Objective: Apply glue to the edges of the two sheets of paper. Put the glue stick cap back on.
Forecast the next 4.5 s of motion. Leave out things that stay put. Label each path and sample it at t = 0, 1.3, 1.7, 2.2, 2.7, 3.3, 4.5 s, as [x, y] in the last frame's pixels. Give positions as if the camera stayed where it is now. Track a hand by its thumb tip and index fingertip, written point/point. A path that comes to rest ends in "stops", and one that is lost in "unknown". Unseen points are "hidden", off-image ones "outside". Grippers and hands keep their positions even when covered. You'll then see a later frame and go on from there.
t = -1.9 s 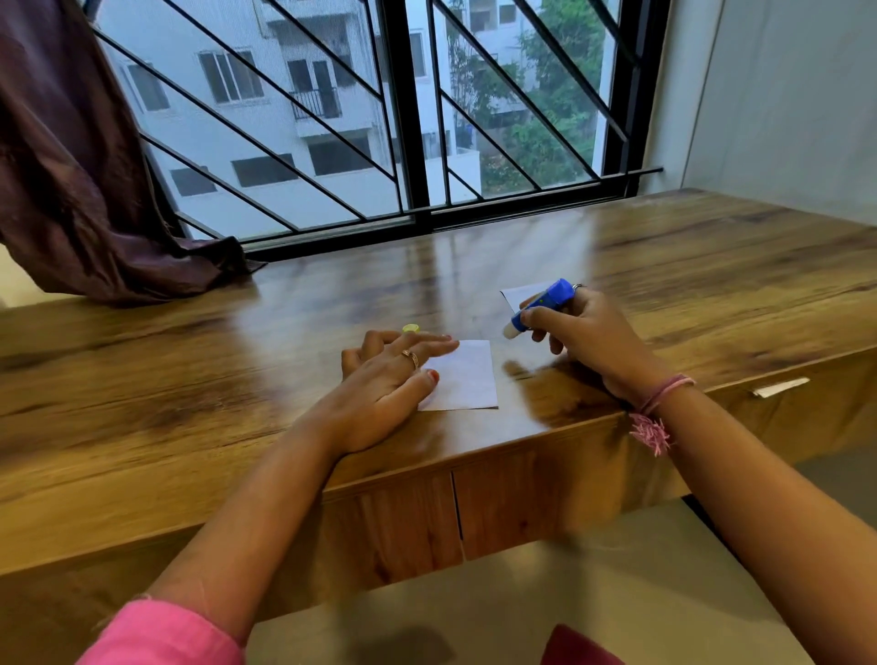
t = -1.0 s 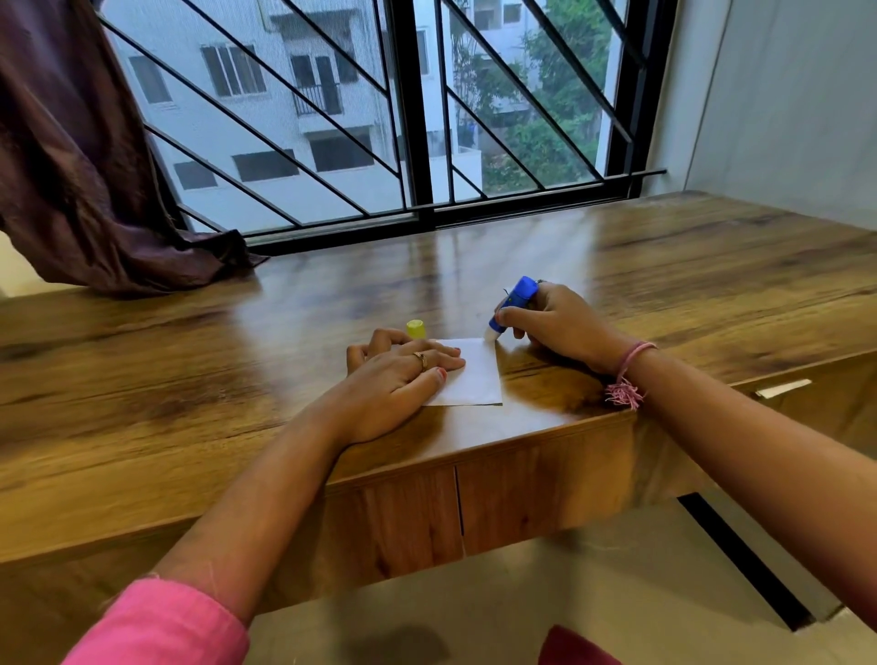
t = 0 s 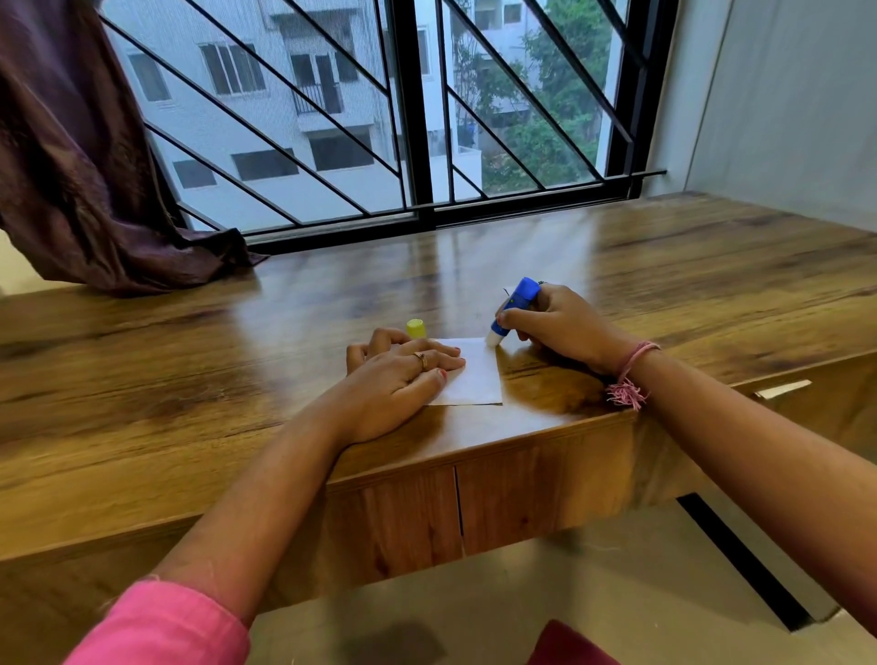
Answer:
blue glue stick: [514, 308] [508, 331] [506, 337] [507, 348] [507, 350] [533, 282] [514, 291]
left hand: [443, 365]/[467, 359] [442, 366]/[467, 360] [441, 366]/[466, 359] [442, 366]/[467, 360] [443, 366]/[468, 359] [440, 366]/[467, 354] [425, 325]/[418, 306]
right hand: [501, 314]/[501, 320] [495, 337]/[494, 342] [493, 344]/[490, 344] [491, 356]/[498, 358] [495, 358]/[497, 361] [524, 279]/[517, 282] [510, 287]/[513, 280]

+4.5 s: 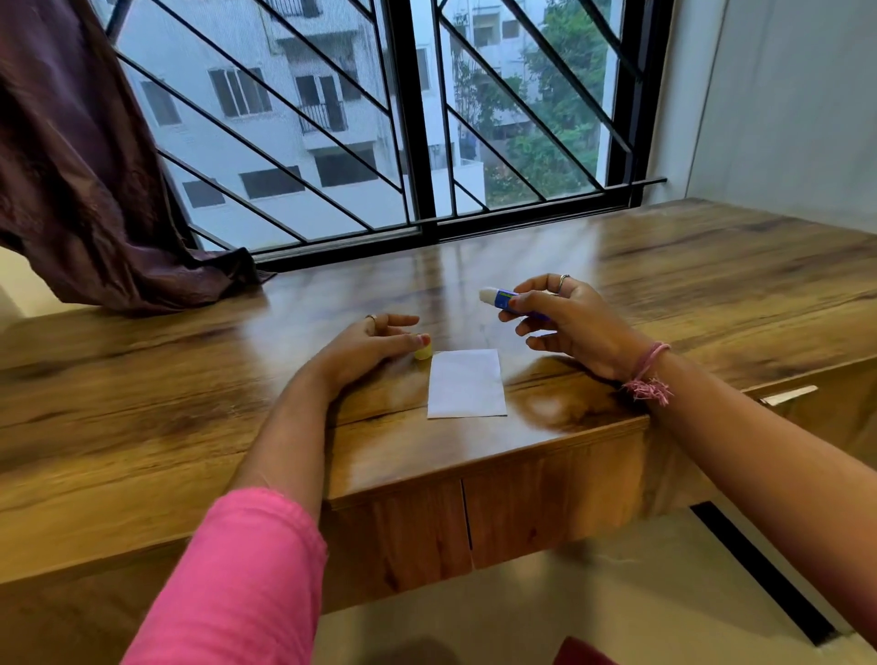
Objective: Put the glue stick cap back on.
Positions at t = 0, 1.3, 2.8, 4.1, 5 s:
blue glue stick: [515, 303] [503, 308] [429, 301] [435, 311] [437, 313]
yellow glue stick cap: [423, 350] [402, 337] [405, 344] stops
left hand: [429, 338]/[422, 320] [419, 344]/[404, 322] [427, 312]/[438, 288] [435, 323]/[438, 302] [436, 324]/[439, 302]
right hand: [511, 300]/[514, 293] [501, 312]/[503, 299] [441, 340]/[428, 318] [431, 358]/[438, 336] [426, 361]/[443, 346]

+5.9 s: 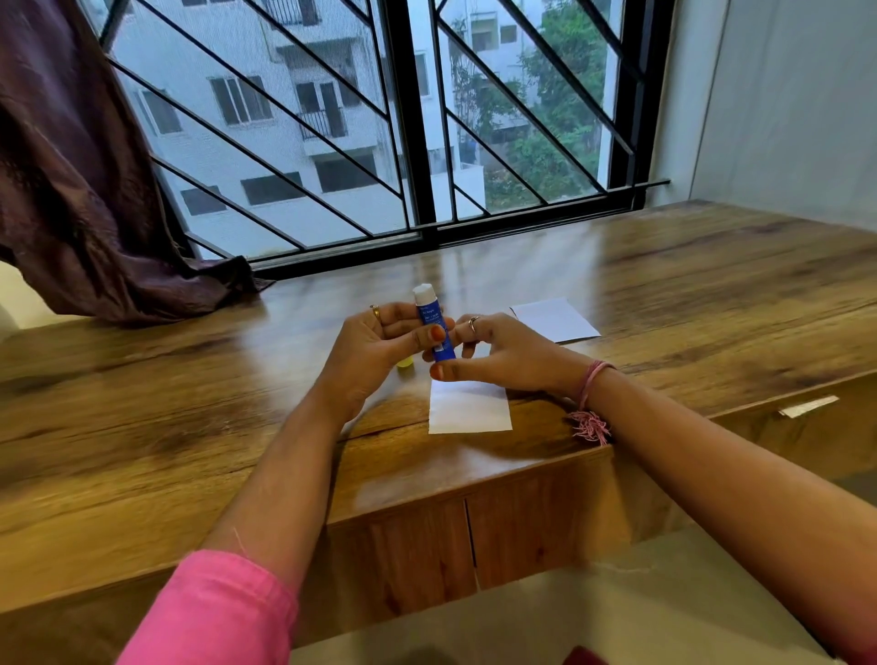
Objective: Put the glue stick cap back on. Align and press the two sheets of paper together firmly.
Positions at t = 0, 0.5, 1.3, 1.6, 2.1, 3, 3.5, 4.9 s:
blue glue stick: [436, 325] [431, 324] [360, 334] stops
small white paper sheet: [469, 398] [469, 398] [469, 398] [469, 398] [469, 398] [473, 398] [481, 398] [476, 416]
small white paper sheet: [555, 321] [555, 321] [555, 321] [555, 321] [555, 321] [552, 327] [550, 329] [496, 358]
left hand: [437, 333]/[439, 312] [434, 328]/[434, 309] [372, 324]/[353, 316] [380, 336]/[348, 321] [370, 304]/[356, 296] [454, 390]/[485, 396] [452, 365]/[483, 366] [421, 362]/[432, 366]
right hand: [433, 367]/[431, 356] [434, 367]/[433, 357] [489, 322]/[483, 321] [500, 321]/[494, 322] [563, 312]/[576, 298] [526, 330]/[574, 314] [527, 337]/[566, 305] [522, 325]/[504, 317]

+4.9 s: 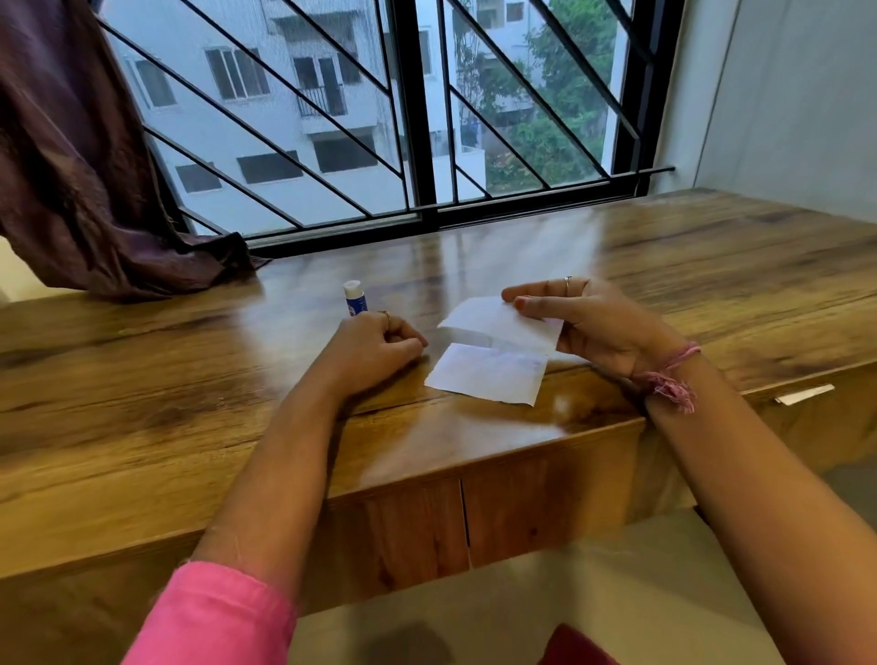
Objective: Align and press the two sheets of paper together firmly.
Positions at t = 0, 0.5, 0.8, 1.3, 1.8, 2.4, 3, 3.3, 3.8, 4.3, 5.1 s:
small white paper sheet: [504, 325] [463, 359] [453, 366] [454, 369] [457, 374] [464, 375] [465, 375] [468, 372] [473, 374] stops
left hand: [419, 343]/[430, 346] [427, 356]/[439, 358] [426, 352]/[439, 358] [430, 361]/[439, 359] [431, 361]/[438, 359] [440, 366]/[439, 361] stops
right hand: [523, 307]/[504, 299] [496, 332]/[484, 324] [492, 341]/[480, 331] [491, 343]/[479, 336] [490, 348]/[477, 341] [489, 353]/[478, 345] [492, 356]/[478, 346] [495, 359]/[477, 331] [498, 362]/[486, 332] [500, 369]/[484, 334] [499, 374]/[489, 338]

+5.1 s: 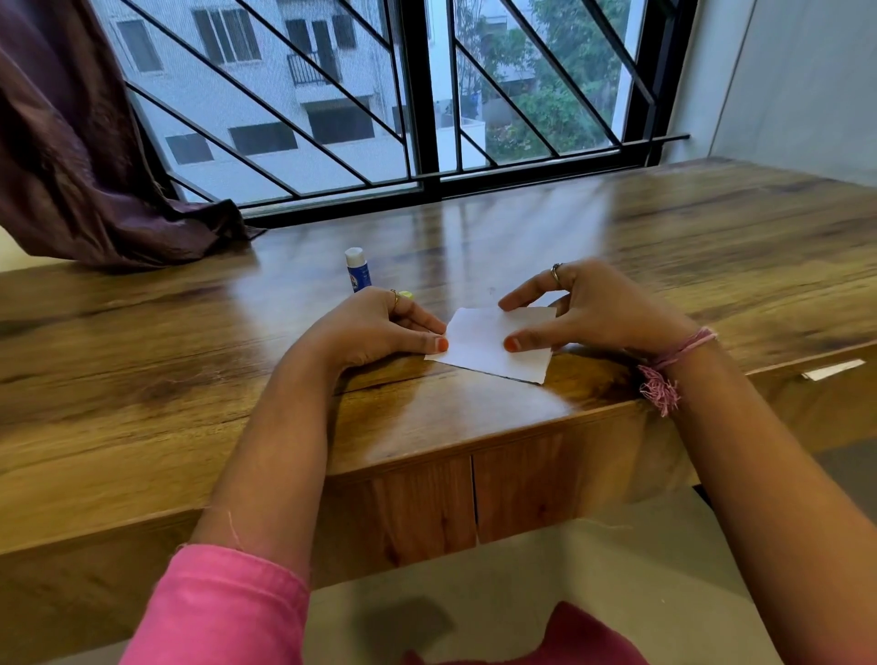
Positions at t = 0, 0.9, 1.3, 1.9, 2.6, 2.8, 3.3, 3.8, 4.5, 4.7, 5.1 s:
right hand: [511, 346]/[500, 309] [508, 348]/[500, 308] [506, 353]/[500, 309] [507, 358]/[500, 308] [514, 336]/[507, 302] [536, 323]/[525, 296] [557, 337]/[534, 328] [559, 364]/[518, 367] [494, 333]/[453, 341] [475, 331]/[433, 346] [529, 352]/[475, 365]

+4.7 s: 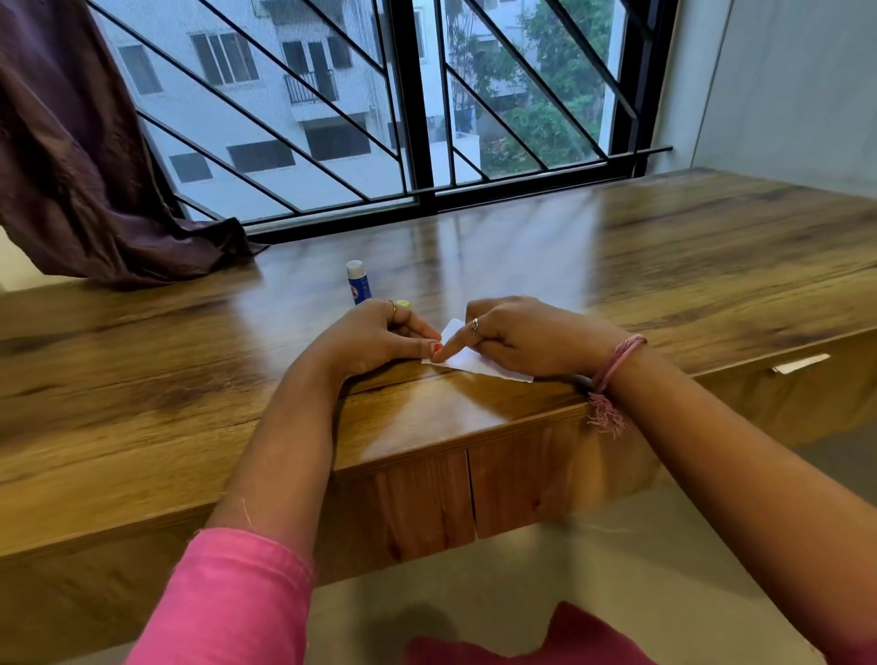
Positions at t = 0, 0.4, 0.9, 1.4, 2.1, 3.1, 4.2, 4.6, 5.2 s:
small white paper sheet: [477, 357] [477, 357] [477, 357] [477, 357] [477, 357] [477, 357] [502, 352] [508, 353] [513, 352]
left hand: [445, 350]/[440, 346] [444, 350]/[440, 345] [442, 348]/[441, 344] [530, 391]/[512, 387] [544, 411]/[535, 378] [540, 403]/[526, 391] [480, 368]/[491, 337] [474, 351]/[487, 336] [538, 417]/[523, 390]
right hand: [468, 335]/[429, 350] [519, 354]/[468, 367] [567, 365]/[526, 375] [567, 369]/[529, 376] [556, 363]/[522, 364] [577, 325]/[537, 312] [567, 359]/[565, 349] [557, 357]/[519, 353] [561, 377]/[512, 376]

